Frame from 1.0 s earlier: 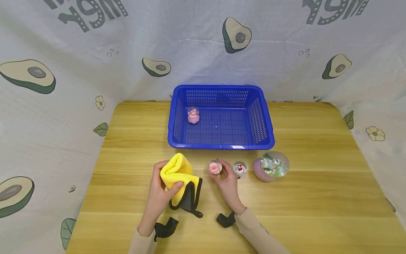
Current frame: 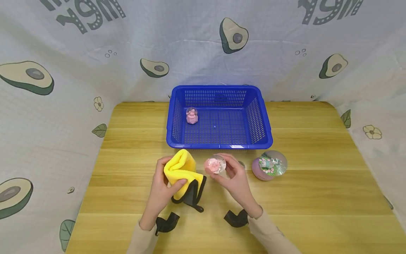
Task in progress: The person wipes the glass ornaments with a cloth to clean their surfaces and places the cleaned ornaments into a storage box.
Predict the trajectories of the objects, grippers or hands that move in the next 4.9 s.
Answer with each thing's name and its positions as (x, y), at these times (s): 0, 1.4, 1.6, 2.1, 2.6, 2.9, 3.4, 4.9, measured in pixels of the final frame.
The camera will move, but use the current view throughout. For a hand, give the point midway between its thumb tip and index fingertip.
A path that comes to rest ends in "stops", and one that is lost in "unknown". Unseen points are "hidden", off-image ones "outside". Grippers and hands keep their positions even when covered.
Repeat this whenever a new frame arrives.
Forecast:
yellow and black cleaning cloth: (185, 175) (202, 179) (207, 175) (205, 173) (196, 176) (196, 176) (200, 179) (199, 176)
small snow globe with pink base: (214, 166) (214, 171) (219, 168) (217, 168) (210, 173) (211, 178) (213, 172) (212, 167)
left hand: (188, 170) (210, 173) (216, 177) (214, 174) (201, 162) (202, 162) (208, 167) (208, 169)
right hand: (221, 167) (222, 168) (223, 169) (223, 169) (217, 175) (216, 183) (224, 175) (219, 167)

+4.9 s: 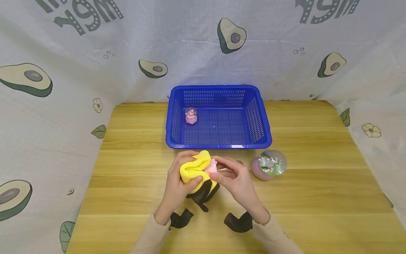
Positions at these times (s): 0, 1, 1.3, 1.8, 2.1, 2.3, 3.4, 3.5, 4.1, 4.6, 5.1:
yellow and black cleaning cloth: (198, 176) (196, 179) (200, 177) (205, 171) (203, 174) (199, 176) (192, 171) (188, 169) (192, 172) (193, 174) (195, 176)
small snow globe with pink base: (211, 167) (210, 172) (213, 169) (219, 170) (214, 167) (211, 167) (211, 168) (213, 165) (220, 159) (216, 167) (209, 171)
left hand: (207, 169) (203, 166) (208, 173) (215, 178) (211, 171) (208, 165) (194, 160) (191, 160) (194, 164) (198, 165) (201, 162)
right hand: (218, 167) (219, 176) (224, 168) (223, 165) (224, 165) (221, 167) (222, 171) (225, 170) (231, 164) (225, 169) (220, 174)

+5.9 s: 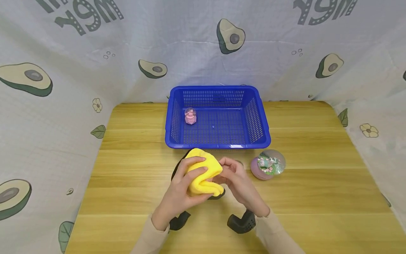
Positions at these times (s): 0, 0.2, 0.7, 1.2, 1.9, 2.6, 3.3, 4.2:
yellow and black cleaning cloth: (202, 174) (204, 174) (193, 179) (196, 180) (204, 174) (194, 180) (202, 179) (198, 182)
left hand: (217, 183) (215, 179) (201, 163) (204, 167) (220, 179) (200, 163) (213, 173) (204, 164)
right hand: (224, 171) (222, 172) (215, 180) (219, 177) (226, 170) (214, 183) (224, 168) (220, 172)

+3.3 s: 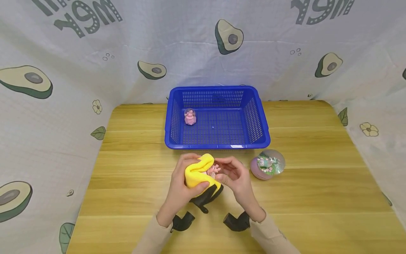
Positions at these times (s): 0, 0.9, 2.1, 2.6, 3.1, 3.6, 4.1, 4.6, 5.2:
yellow and black cleaning cloth: (201, 179) (198, 182) (191, 179) (182, 176) (180, 177) stops
small snow globe with pink base: (214, 171) (211, 173) (220, 160) (217, 142) (211, 121) (209, 110) (209, 104) (207, 104) (204, 109)
left hand: (212, 173) (204, 164) (195, 166) (185, 166) (182, 167) stops
right hand: (223, 168) (219, 173) (229, 157) (225, 137) (219, 114) (218, 102) (217, 96) (214, 97) (211, 104)

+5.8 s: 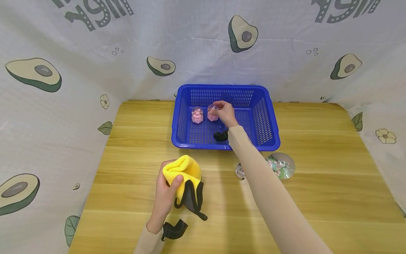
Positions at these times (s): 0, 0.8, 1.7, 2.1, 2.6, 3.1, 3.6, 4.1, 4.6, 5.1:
yellow and black cleaning cloth: (185, 181) (186, 181) (188, 178) (188, 176) stops
right hand: (220, 107) (220, 102) (239, 85) (246, 104) (250, 142) (259, 166) (257, 171) (254, 173) stops

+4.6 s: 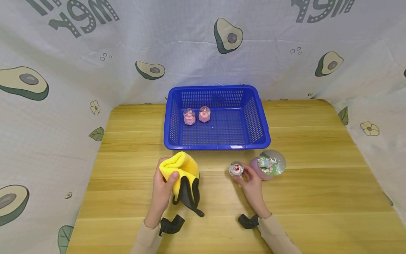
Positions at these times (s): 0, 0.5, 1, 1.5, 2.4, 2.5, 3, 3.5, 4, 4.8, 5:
yellow and black cleaning cloth: (181, 176) (183, 176) (187, 175) (194, 178) (201, 182) (202, 183) (207, 182) (199, 182) (198, 184) (204, 181) (206, 178)
small snow globe with white base and red figure: (236, 169) (235, 167) (229, 167) (219, 171) (213, 174) (214, 174) (221, 180) (213, 174) (212, 180) (218, 177) (219, 177)
left hand: (183, 166) (185, 166) (191, 164) (199, 164) (210, 172) (211, 176) (216, 182) (208, 170) (205, 168) (213, 180) (216, 186)
right hand: (245, 172) (243, 171) (236, 171) (226, 173) (223, 174) (223, 174) (223, 176) (220, 174) (218, 183) (223, 174) (223, 175)

